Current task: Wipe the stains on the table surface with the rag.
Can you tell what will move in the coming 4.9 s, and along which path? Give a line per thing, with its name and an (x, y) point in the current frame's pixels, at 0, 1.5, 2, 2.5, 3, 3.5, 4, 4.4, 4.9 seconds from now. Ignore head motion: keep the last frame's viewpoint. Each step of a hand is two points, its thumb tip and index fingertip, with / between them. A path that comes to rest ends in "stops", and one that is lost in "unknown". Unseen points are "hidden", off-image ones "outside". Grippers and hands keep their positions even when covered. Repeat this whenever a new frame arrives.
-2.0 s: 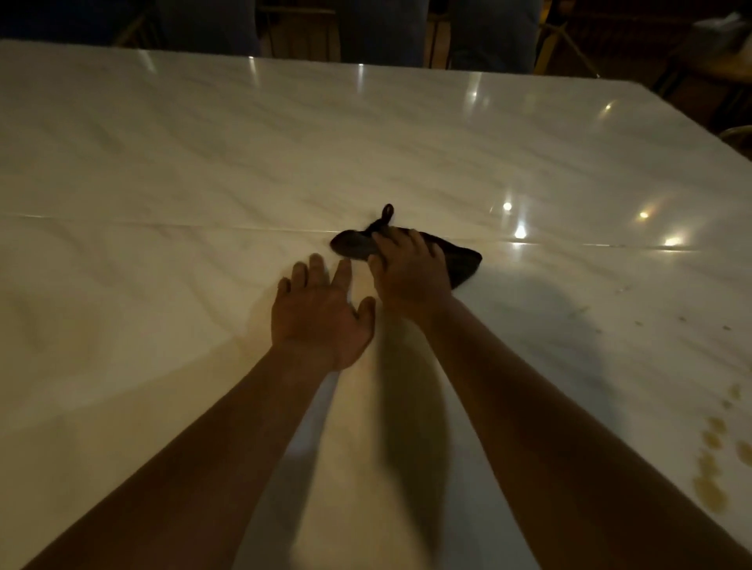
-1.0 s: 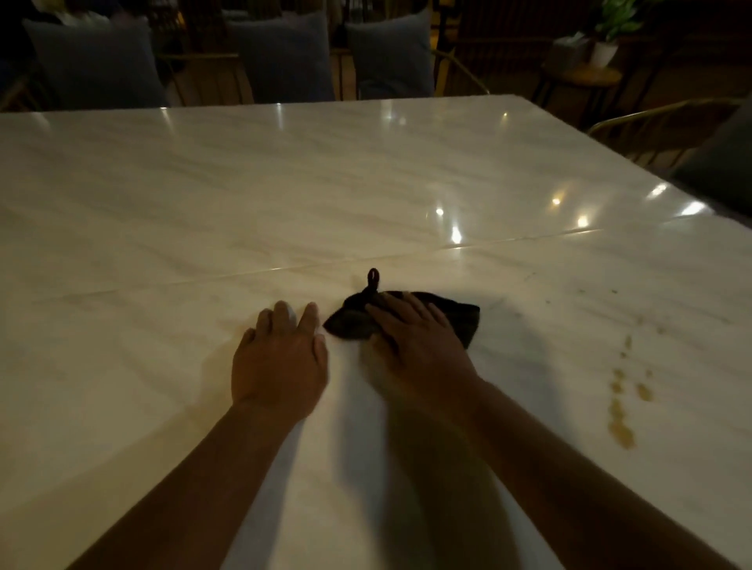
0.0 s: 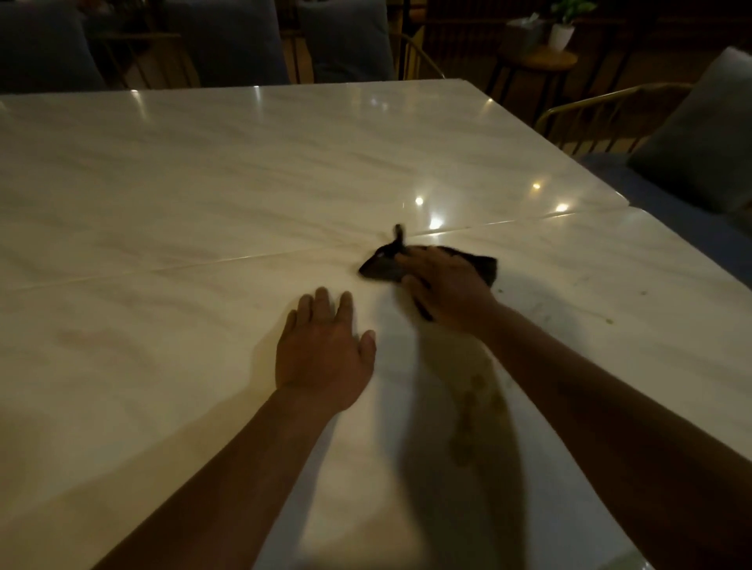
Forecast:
dark cleaning rag with loop: (429, 270) (657, 242) (628, 274) (550, 311) (499, 387) (429, 508) outside outside outside
left hand: (368, 329)/(343, 288) (508, 266)/(489, 233) (498, 291)/(481, 255) (420, 374)/(415, 326) (399, 450)/(385, 383) outside/(312, 504) outside outside outside
right hand: (407, 275)/(400, 252) (616, 234)/(629, 225) (591, 269)/(591, 250) (520, 313)/(511, 286) (462, 406)/(454, 358) (384, 544)/(381, 467) outside outside outside/(521, 564)

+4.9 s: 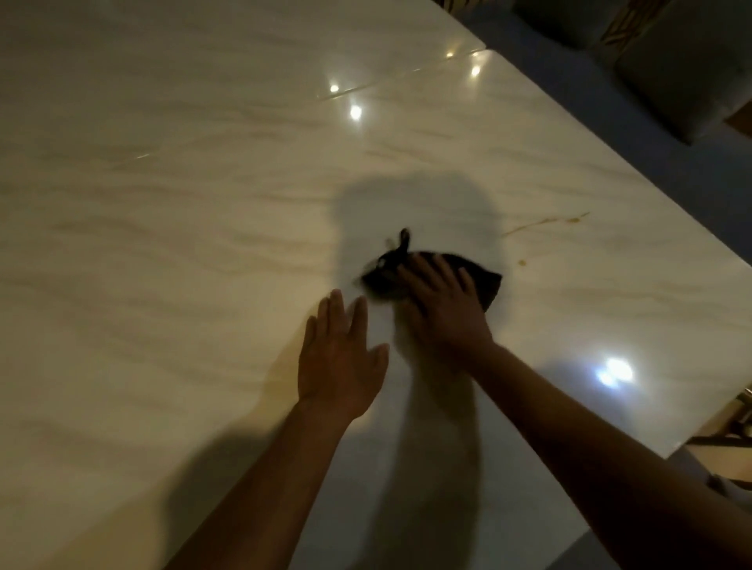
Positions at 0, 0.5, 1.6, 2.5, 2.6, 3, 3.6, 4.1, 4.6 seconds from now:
dark cleaning rag with loop: (432, 280) (499, 244) (643, 202) (728, 258) (720, 261) (744, 282) (688, 311) (643, 352) (567, 392)
left hand: (385, 337)/(357, 290) (465, 281)/(443, 239) (570, 236)/(555, 193) (620, 312)/(621, 261) (621, 315)/(620, 263) (615, 327)/(615, 274) (578, 376)/(580, 322) (460, 461)/(458, 389) (367, 544)/(375, 453)
right hand: (407, 298)/(403, 267) (477, 259)/(469, 233) (622, 199)/(625, 181) (700, 254)/(713, 238) (685, 257)/(698, 239) (714, 276)/(727, 258) (655, 312)/(664, 287) (606, 346)/(623, 318) (531, 384)/(553, 354)

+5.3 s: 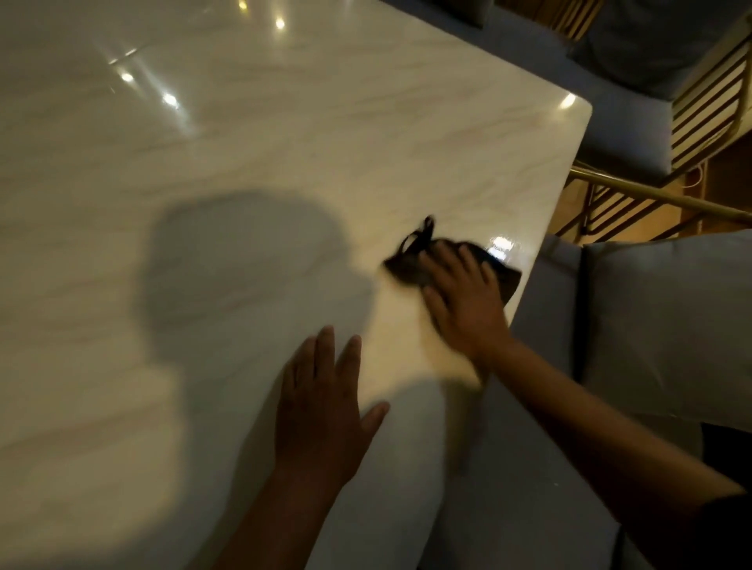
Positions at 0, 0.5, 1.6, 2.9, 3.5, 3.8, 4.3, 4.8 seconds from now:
dark cleaning rag with loop: (452, 268) (395, 382) outside outside hidden hidden hidden hidden
left hand: (384, 406)/(350, 345) outside outside outside unknown
right hand: (429, 287)/(427, 253) (362, 404)/(367, 356) outside outside unknown

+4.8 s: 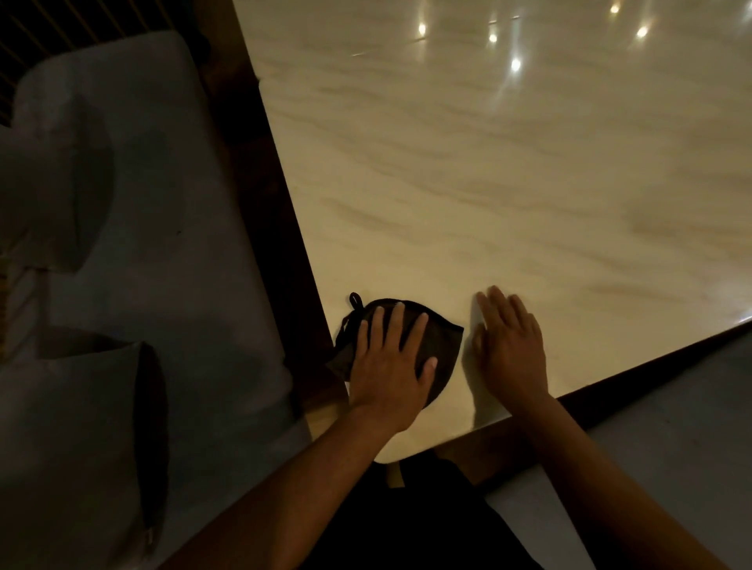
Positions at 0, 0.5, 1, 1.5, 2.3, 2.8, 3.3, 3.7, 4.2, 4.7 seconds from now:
dark cleaning rag with loop: (395, 349) (382, 307) (348, 217) (338, 182) (321, 173) (296, 116) (304, 99) (360, 53) (385, 43) (433, 30)
left hand: (430, 357)/(416, 314) (415, 335)/(414, 283) (380, 238)/(369, 196) (367, 198)/(363, 161) (337, 195)/(353, 163) (311, 136)/(327, 108) (319, 114)/(338, 89) (374, 60)/(391, 44) (393, 53)/(416, 45) (440, 37)/(462, 30)
right hand: (480, 331)/(486, 299) (456, 288)/(459, 260) (434, 253)/(435, 227) (407, 231)/(413, 207) (381, 185)/(388, 173) (338, 126)/(348, 108) (358, 112)/(365, 100) (379, 96)/(393, 78) (418, 68)/(443, 53) (430, 66)/(447, 48)

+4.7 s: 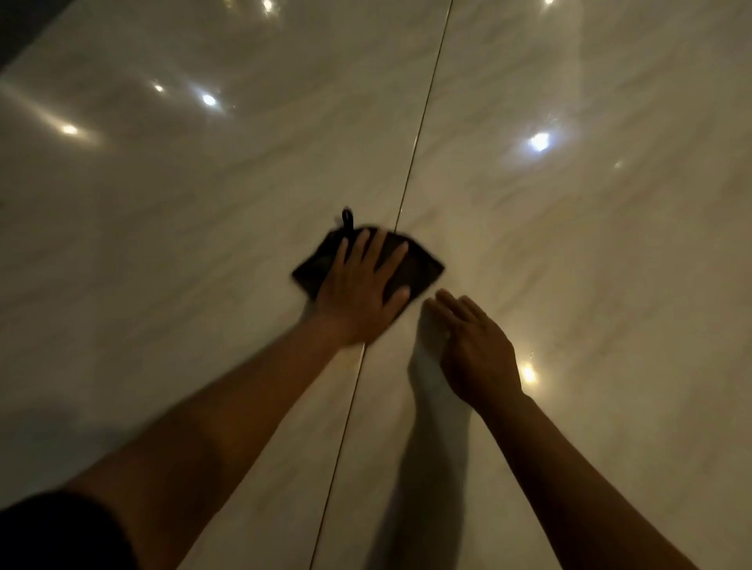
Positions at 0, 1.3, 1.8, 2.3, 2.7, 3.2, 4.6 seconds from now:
dark cleaning rag with loop: (368, 277) outside (130, 554) outside outside outside outside
left hand: (404, 288)/(396, 246) outside/(275, 523) (179, 541)/(142, 485) outside outside outside outside
right hand: (451, 341)/(430, 296) (348, 529)/(308, 476) (222, 494)/(204, 446) (45, 409)/(33, 366) (16, 397)/(11, 350) outside outside

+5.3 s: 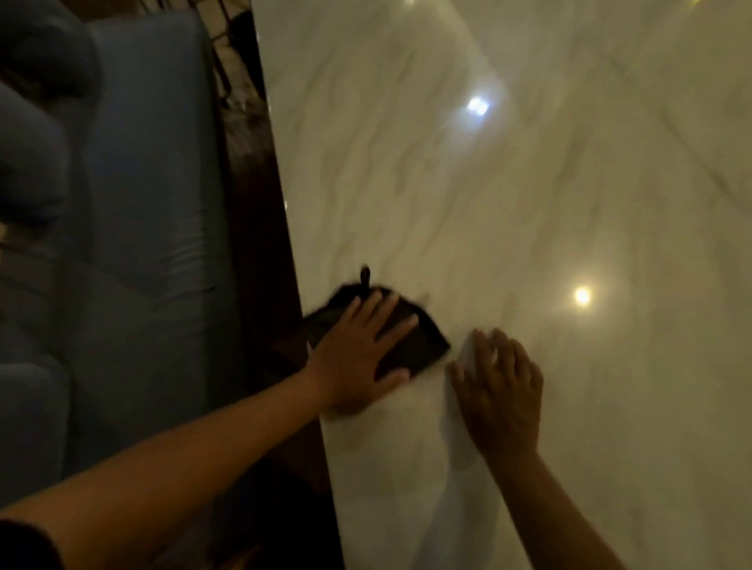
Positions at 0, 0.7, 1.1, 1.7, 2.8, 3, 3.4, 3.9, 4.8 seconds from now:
dark cleaning rag with loop: (376, 341) (414, 292) (375, 246) (331, 245) (288, 66) (294, 92) (284, 28) outside outside
left hand: (405, 368)/(410, 317) (414, 329)/(455, 300) (396, 273)/(414, 233) (348, 273)/(360, 230) (308, 72)/(308, 55) (301, 107)/(316, 84) (304, 28)/(302, 13) outside outside
right hand: (461, 368)/(481, 340) (499, 315)/(505, 298) (451, 289)/(463, 274) (399, 255)/(406, 236) (342, 115)/(350, 103) (341, 108)/(343, 91) (330, 59)/(335, 52) (317, 11)/(329, 10) outside

